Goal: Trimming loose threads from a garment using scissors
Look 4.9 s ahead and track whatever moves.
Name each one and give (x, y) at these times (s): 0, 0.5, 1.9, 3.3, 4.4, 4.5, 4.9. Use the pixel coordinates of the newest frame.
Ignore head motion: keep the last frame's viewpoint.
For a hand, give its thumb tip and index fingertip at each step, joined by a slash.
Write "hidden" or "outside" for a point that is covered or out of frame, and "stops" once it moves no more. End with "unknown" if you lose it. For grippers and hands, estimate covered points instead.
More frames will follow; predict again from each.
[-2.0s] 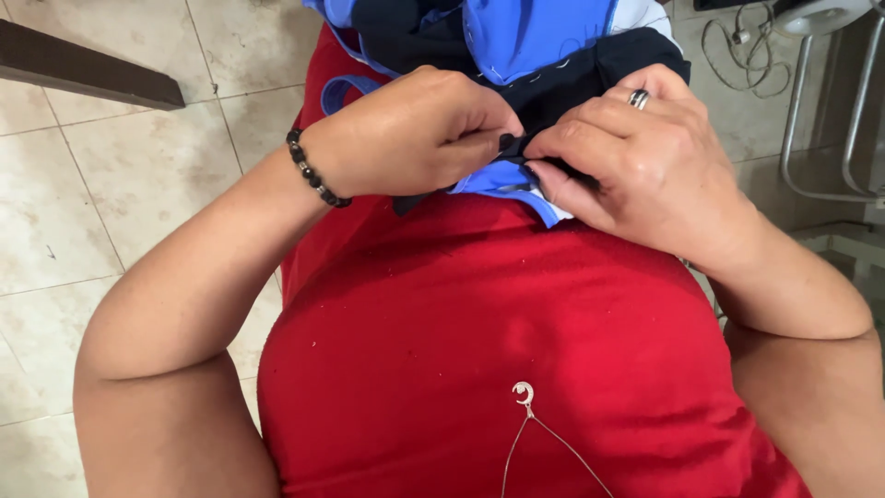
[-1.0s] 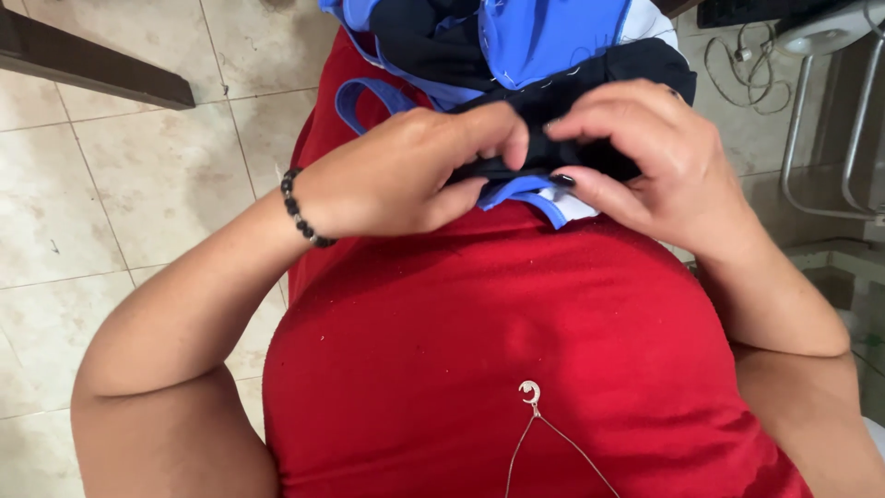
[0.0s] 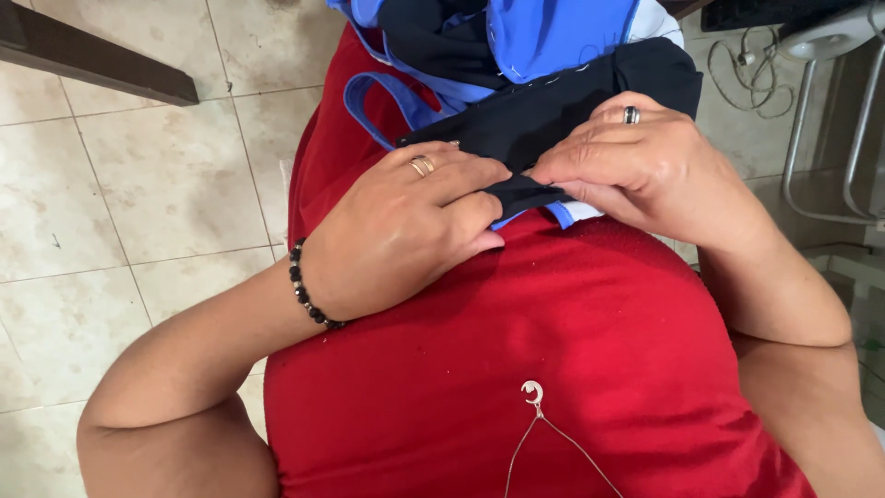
blue, black and white garment: (514, 90) (505, 77) (502, 83) (514, 86) (507, 85) (502, 88) (494, 94)
left hand: (503, 238)/(480, 215) (474, 131)/(483, 123) (501, 181)/(488, 140) (493, 187)/(488, 185) (474, 236)/(490, 235) (460, 231)/(497, 224) (462, 243)/(487, 236)
right hand: (553, 184)/(535, 172) (526, 161)/(513, 99) (501, 149)/(511, 136) (541, 173)/(527, 130) (579, 196)/(580, 178) (634, 124)/(664, 90) (521, 210)/(471, 164)

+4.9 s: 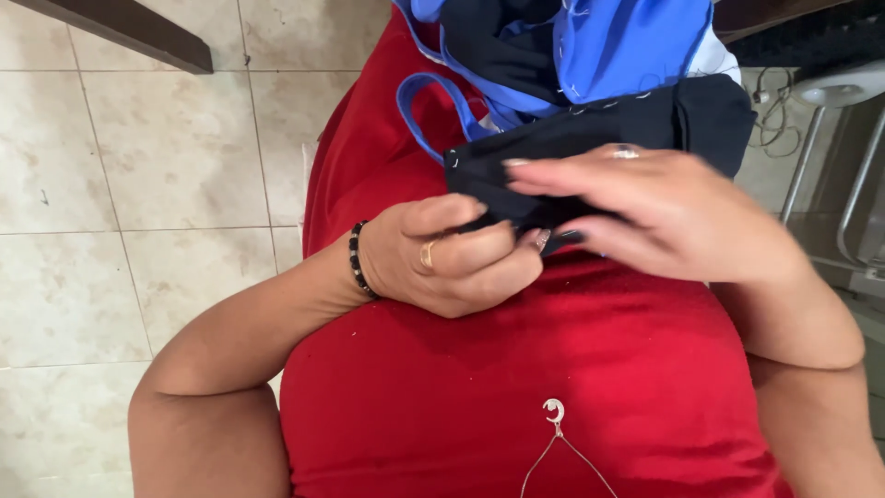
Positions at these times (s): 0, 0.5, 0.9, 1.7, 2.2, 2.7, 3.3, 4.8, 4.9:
blue, black and white garment: (564, 108) (588, 104) (600, 103) (570, 109) (566, 108) (570, 105) (572, 109) (577, 103) (577, 104)
left hand: (509, 255)/(534, 250) (558, 214)/(547, 229) (547, 207)/(554, 226) (533, 222)/(529, 233) (538, 234)/(548, 226) (537, 227)/(531, 234) (546, 203)/(543, 214) (542, 185)/(532, 175) (540, 186)/(533, 174)
right hand: (574, 228)/(529, 175) (622, 214)/(625, 172) (615, 211)/(621, 193) (598, 209)/(599, 215) (573, 254)/(585, 208) (578, 231)/(567, 211) (591, 167)/(576, 163) (563, 196)/(565, 161) (569, 184)/(566, 162)

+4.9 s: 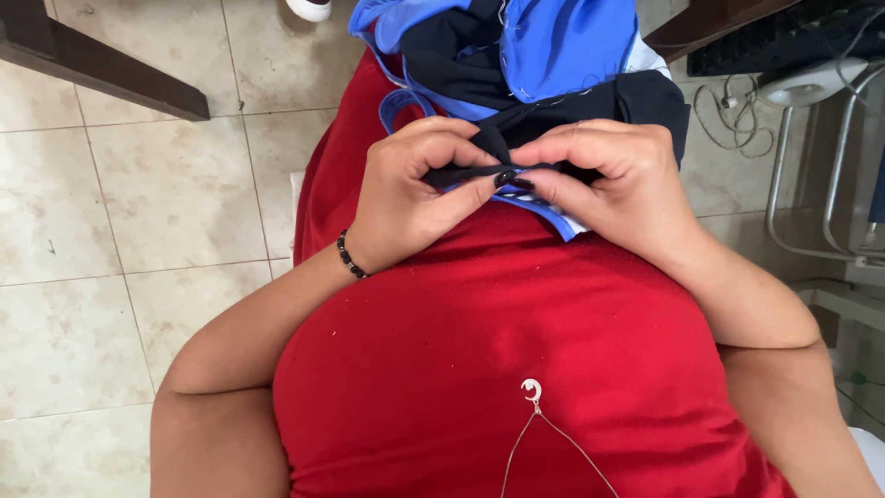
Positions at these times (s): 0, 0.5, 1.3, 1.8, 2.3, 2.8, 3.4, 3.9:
blue, black and white garment: (520, 102) (523, 103) (541, 104) (535, 104) (534, 104) (530, 107) (531, 108) (532, 101)
left hand: (496, 178)/(489, 168) (504, 203)/(463, 76) (507, 188)/(519, 168) (511, 199)/(516, 185) (509, 188)/(515, 167) (509, 187)/(514, 164) (506, 180)/(511, 158) (503, 166)/(506, 146)
right hand: (523, 174)/(517, 155) (528, 170)/(518, 160) (596, 176)/(577, 165) (587, 196)/(579, 188) (552, 182)/(556, 151) (581, 176)/(575, 171) (569, 192)/(582, 175) (555, 162)/(555, 152)

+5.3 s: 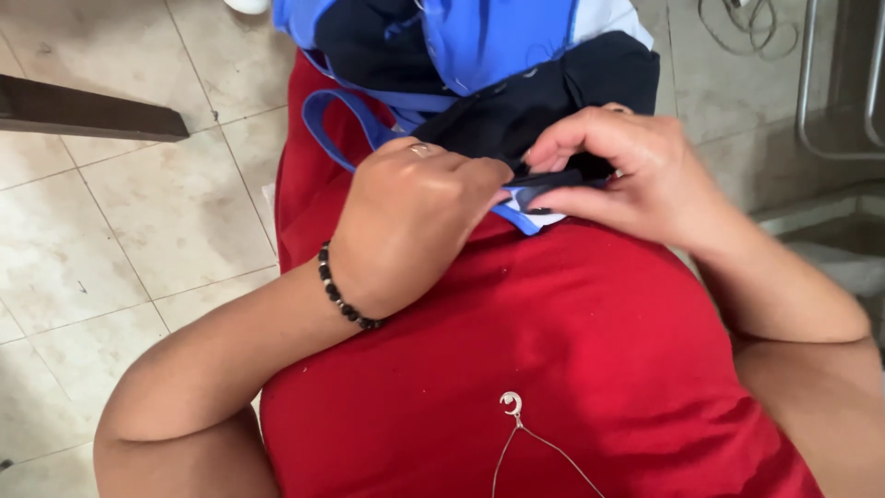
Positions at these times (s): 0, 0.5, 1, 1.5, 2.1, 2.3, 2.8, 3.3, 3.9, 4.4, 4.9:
blue, black and white garment: (467, 94) (478, 89) (470, 88) (471, 85) (470, 85) (468, 85) (465, 83) (472, 63) (477, 58) (466, 68) (465, 82)
left hand: (507, 179)/(488, 194) (507, 174)/(513, 164) (490, 162)/(508, 174) (499, 161)/(512, 137) (522, 184)/(517, 132) (507, 169)/(512, 153) (524, 178)/(521, 159) (522, 141)/(536, 132) (509, 131)/(523, 122) (511, 126)/(523, 115) (506, 133)/(516, 128)
right hand: (534, 204)/(536, 160) (559, 150)/(542, 151) (550, 164)/(544, 151) (541, 158)/(532, 139) (548, 148)/(544, 146) (546, 155)/(545, 145) (547, 152)/(549, 145) (564, 119)/(559, 115) outside (644, 68)/(648, 74) (562, 150)/(560, 150)

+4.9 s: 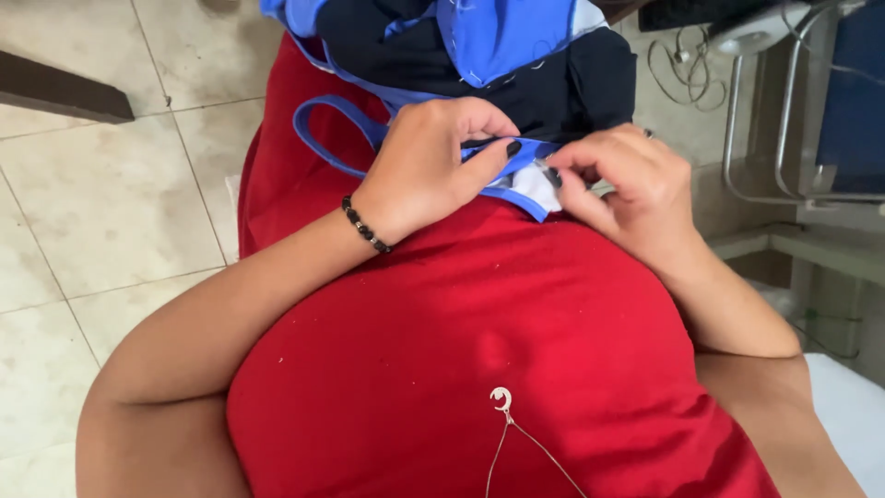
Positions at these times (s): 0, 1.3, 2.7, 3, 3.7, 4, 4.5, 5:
left hand: (509, 140)/(516, 138) (504, 154)/(524, 148) (454, 178)/(489, 143) (442, 169)/(475, 134) (459, 156)/(480, 111) (432, 157)/(476, 129) (455, 173)/(470, 138) (445, 171)/(464, 141)
right hand: (558, 162)/(556, 161) (551, 138)/(555, 149) (498, 175)/(507, 156) (497, 174)/(510, 155) (488, 159)/(501, 154) (499, 150)/(509, 154) (504, 204)/(510, 136) (486, 182)/(493, 162)

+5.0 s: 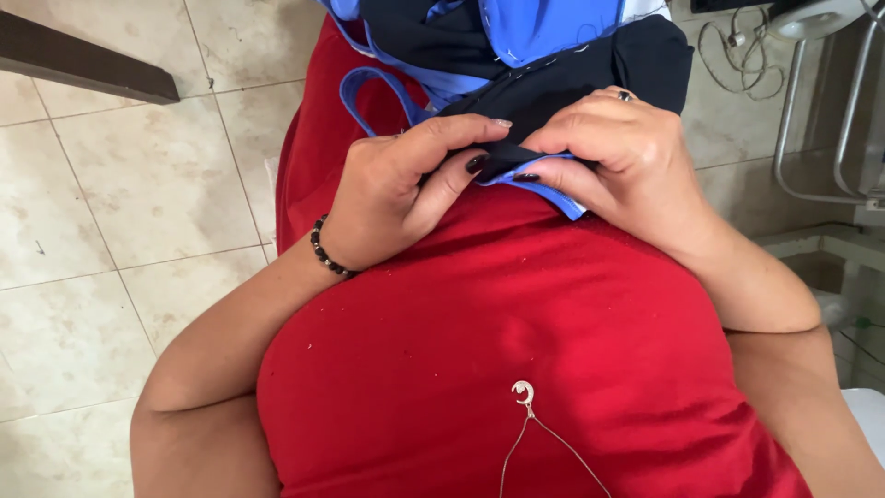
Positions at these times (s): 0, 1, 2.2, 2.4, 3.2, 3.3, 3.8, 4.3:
left hand: (478, 160)/(499, 130) (502, 167)/(508, 167) (490, 186)/(494, 145) (483, 194)/(492, 166) (511, 204)/(504, 101) (510, 187)/(507, 137) (496, 182)/(490, 175) (486, 177)/(505, 158)
right hand: (519, 172)/(527, 152) (518, 180)/(529, 155) (520, 176)/(527, 156) (523, 179)/(531, 163) (517, 179)/(544, 138) (519, 179)/(548, 132) (511, 177)/(520, 145) (513, 180)/(523, 144)

